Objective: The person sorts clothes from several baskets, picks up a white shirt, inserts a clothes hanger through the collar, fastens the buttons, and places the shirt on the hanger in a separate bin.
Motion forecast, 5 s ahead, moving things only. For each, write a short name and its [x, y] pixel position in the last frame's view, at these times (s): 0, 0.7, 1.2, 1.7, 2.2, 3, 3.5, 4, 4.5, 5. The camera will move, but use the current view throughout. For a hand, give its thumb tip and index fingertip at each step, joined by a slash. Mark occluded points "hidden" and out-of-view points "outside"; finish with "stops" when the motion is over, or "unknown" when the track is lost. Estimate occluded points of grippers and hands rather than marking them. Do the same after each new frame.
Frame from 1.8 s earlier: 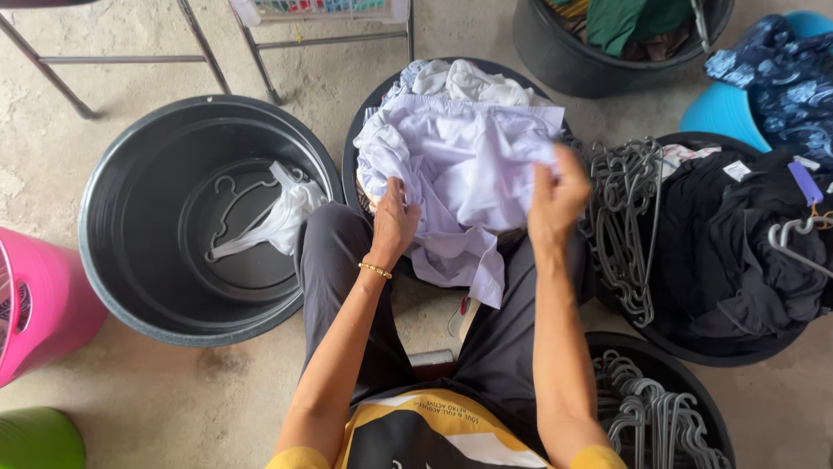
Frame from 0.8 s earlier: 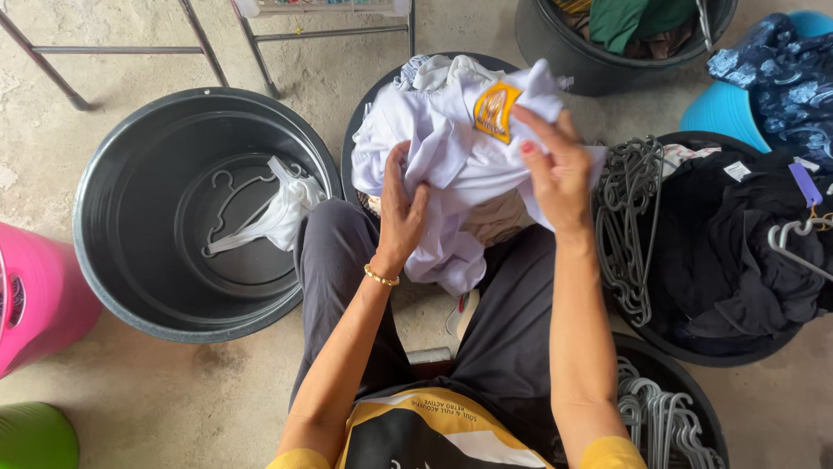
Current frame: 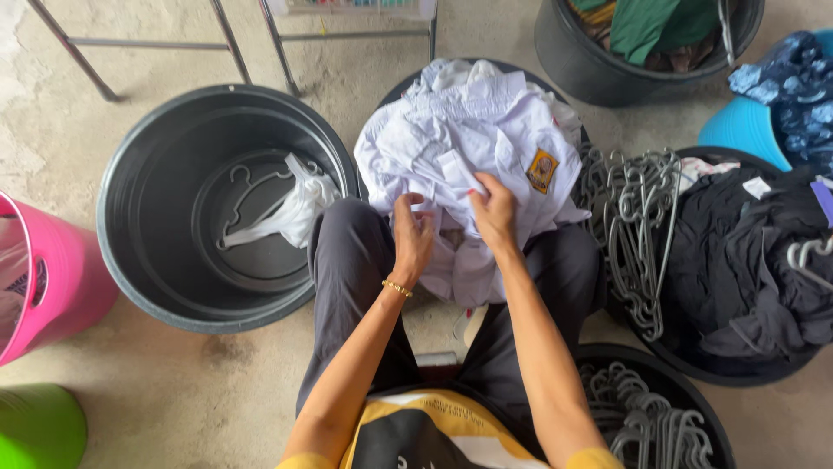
white school shirt with yellow badge: [469, 169] [483, 177] [494, 182] [480, 182] [479, 179] [490, 188] [490, 195] [486, 180] stops
left hand: [427, 216]/[421, 198] [464, 173]/[451, 139] [459, 168]/[436, 150] [422, 169]/[420, 154] [418, 169]/[396, 154] [473, 196]/[477, 185] [461, 180]/[456, 178] [458, 175]/[459, 187] [430, 158]/[427, 159] [452, 179]/[449, 182]
right hand: [478, 188]/[483, 169] [532, 187]/[527, 171] [558, 179]/[539, 162] [546, 183]/[573, 173] [511, 169]/[510, 165] [519, 166]/[516, 160] [498, 170]/[501, 161] [478, 211]/[475, 195] [511, 198]/[511, 188] [501, 206]/[504, 198]

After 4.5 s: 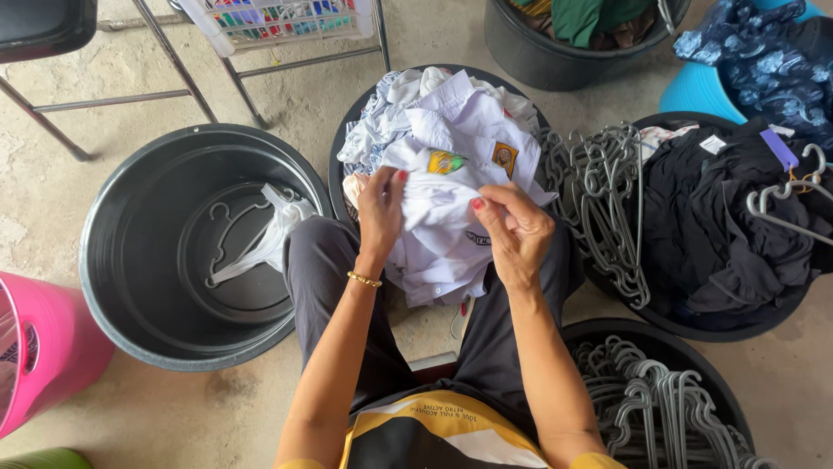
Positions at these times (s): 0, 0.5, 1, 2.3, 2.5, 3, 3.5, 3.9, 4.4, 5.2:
white school shirt with yellow badge: [458, 189] [459, 190] [460, 188] [463, 185] [461, 190] [459, 194] [467, 198] [458, 207] stops
left hand: [399, 175]/[396, 176] [423, 193]/[421, 196] [447, 208]/[446, 204] [448, 206]/[441, 209] [450, 190]/[444, 186] [424, 176]/[421, 177] [467, 217]/[449, 200] [464, 230]/[451, 206] [439, 195]/[432, 184] [434, 211]/[429, 209]
right hand: [476, 203]/[476, 195] [473, 212]/[475, 204] [497, 165]/[494, 165] [477, 226]/[469, 220] [490, 215]/[492, 203] [505, 227]/[505, 216] [485, 227]/[480, 214] [506, 200]/[499, 194] [471, 201]/[477, 187] [466, 238]/[466, 228]

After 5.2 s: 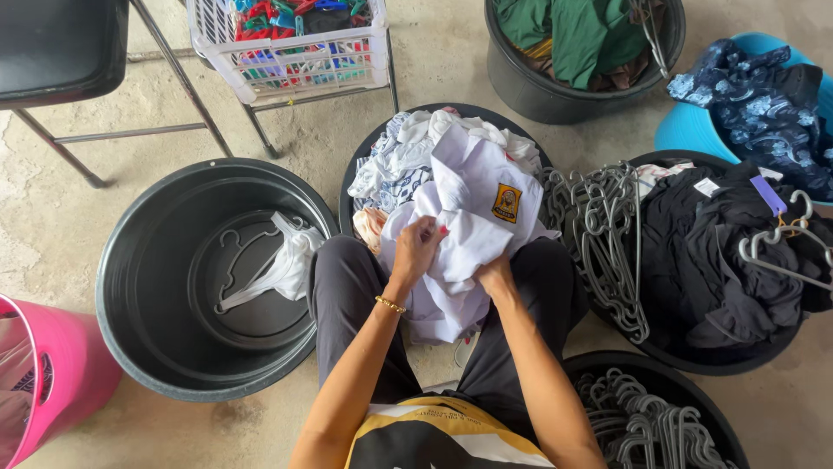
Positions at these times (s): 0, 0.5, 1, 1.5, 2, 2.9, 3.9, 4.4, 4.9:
white school shirt with yellow badge: [466, 224] [477, 239] [484, 240] [464, 230] [458, 217] [457, 231] [461, 225] [443, 236] [447, 237]
grey plastic clothes hanger: hidden hidden hidden hidden hidden hidden hidden [607, 247] [633, 236]
left hand: [441, 232]/[435, 229] [456, 201]/[450, 200] [459, 193]/[454, 192] [418, 177]/[395, 163] [437, 222]/[430, 213] [394, 205]/[402, 178] [432, 206]/[433, 204] [430, 249]/[432, 224] [413, 224]/[402, 215]
right hand: [470, 255]/[470, 246] [538, 237]/[547, 222] [541, 235]/[541, 214] [529, 235]/[531, 217] [478, 240]/[473, 228] [469, 222]/[477, 196] [527, 238]/[530, 205] [588, 246]/[599, 236] [629, 254]/[629, 250]

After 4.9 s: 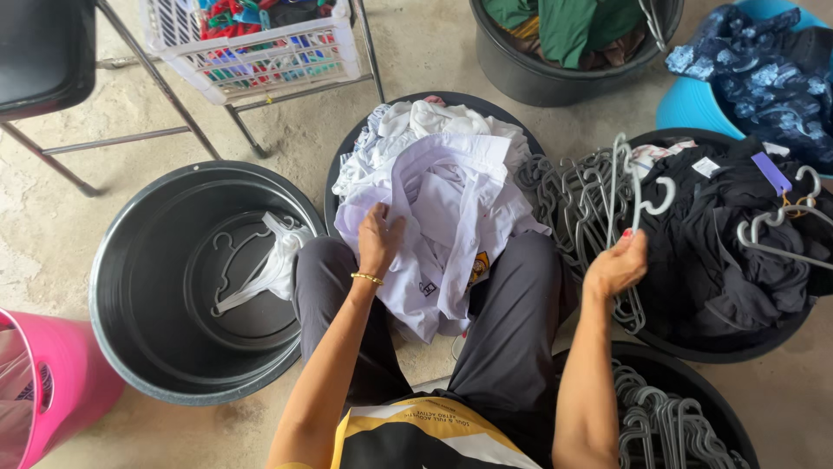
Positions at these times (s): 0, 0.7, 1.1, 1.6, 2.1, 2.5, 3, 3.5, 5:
white school shirt with yellow badge: [436, 228] [420, 239] [418, 233] [431, 224] [432, 234] [434, 232] [431, 221] stops
grey plastic clothes hanger: [627, 215] [433, 221] [415, 176] [400, 197] [420, 211] [413, 192] stops
left hand: [401, 217]/[389, 209] [410, 223]/[407, 204] [366, 206]/[364, 201] [339, 218]/[336, 215] [394, 203]/[387, 186] [413, 238]/[405, 226] [424, 236]/[431, 225] [429, 237]/[431, 234] [440, 234]/[437, 218]
right hand: [625, 234]/[626, 230] [491, 214]/[476, 200] [516, 164]/[533, 159] [544, 141]/[547, 138] [468, 234]/[477, 228] [457, 225]/[457, 209] [458, 230]/[459, 222] [454, 236]/[453, 229] [457, 242]/[458, 241]

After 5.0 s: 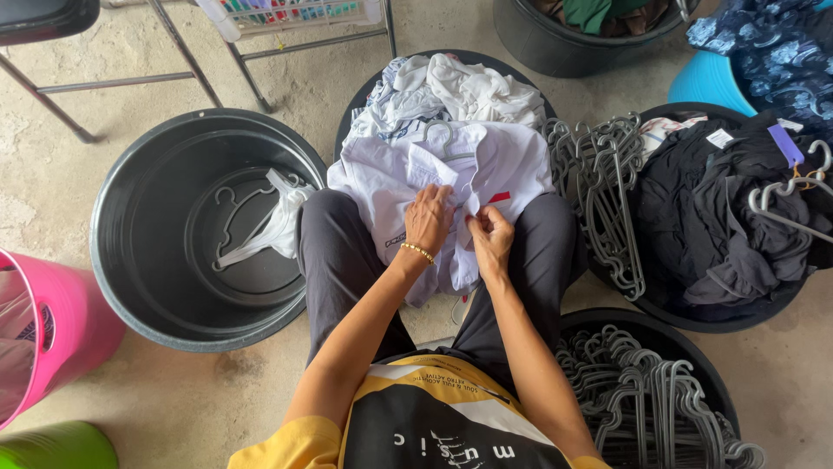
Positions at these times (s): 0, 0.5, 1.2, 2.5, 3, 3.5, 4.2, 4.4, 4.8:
left hand: [453, 207]/[452, 190] [445, 232]/[438, 222] [454, 219]/[452, 211] [452, 213]/[453, 207] [455, 211]/[451, 213] [443, 215]/[437, 210] [450, 220]/[449, 195] [438, 174]/[432, 150] [422, 181]/[410, 179]
right hand: [469, 217]/[470, 216] [465, 218]/[470, 220] [465, 217]/[468, 217] [466, 225]/[462, 219] [458, 219]/[462, 215] [452, 222]/[454, 220] [467, 159]/[484, 135] [461, 171]/[477, 181] [503, 200]/[506, 172]

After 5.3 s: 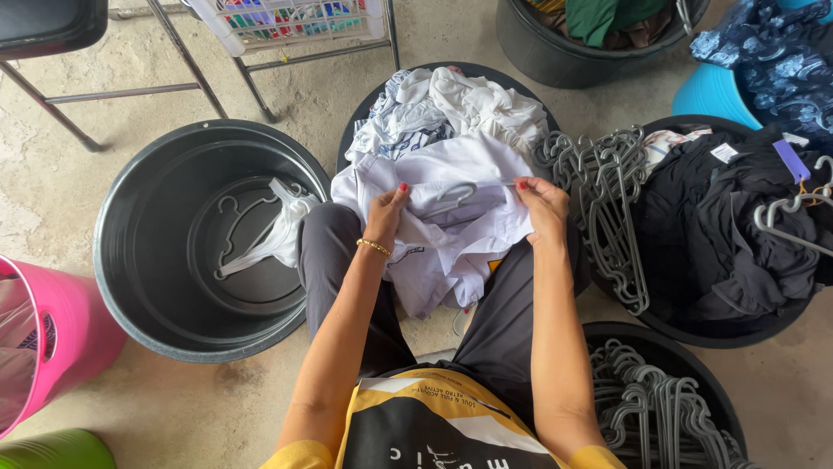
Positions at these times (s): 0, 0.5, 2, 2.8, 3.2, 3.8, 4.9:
white school shirt with yellow badge: [440, 219] [443, 219] [452, 181] [449, 170] [453, 172] stops
grey plastic clothes hanger: [449, 206] [450, 195] [451, 94] [438, 103] stops
left hand: [405, 187]/[413, 194] [398, 208]/[391, 195] [435, 233]/[410, 195] [428, 197]/[431, 187] [444, 197]/[438, 198] [453, 197]/[451, 198] [454, 192]/[450, 195]
right hand: [520, 184]/[515, 181] [515, 204]/[520, 186] [505, 110]/[523, 80] [440, 222]/[452, 199] [458, 202]/[461, 200] [461, 199]/[465, 192] [456, 198]/[457, 195]

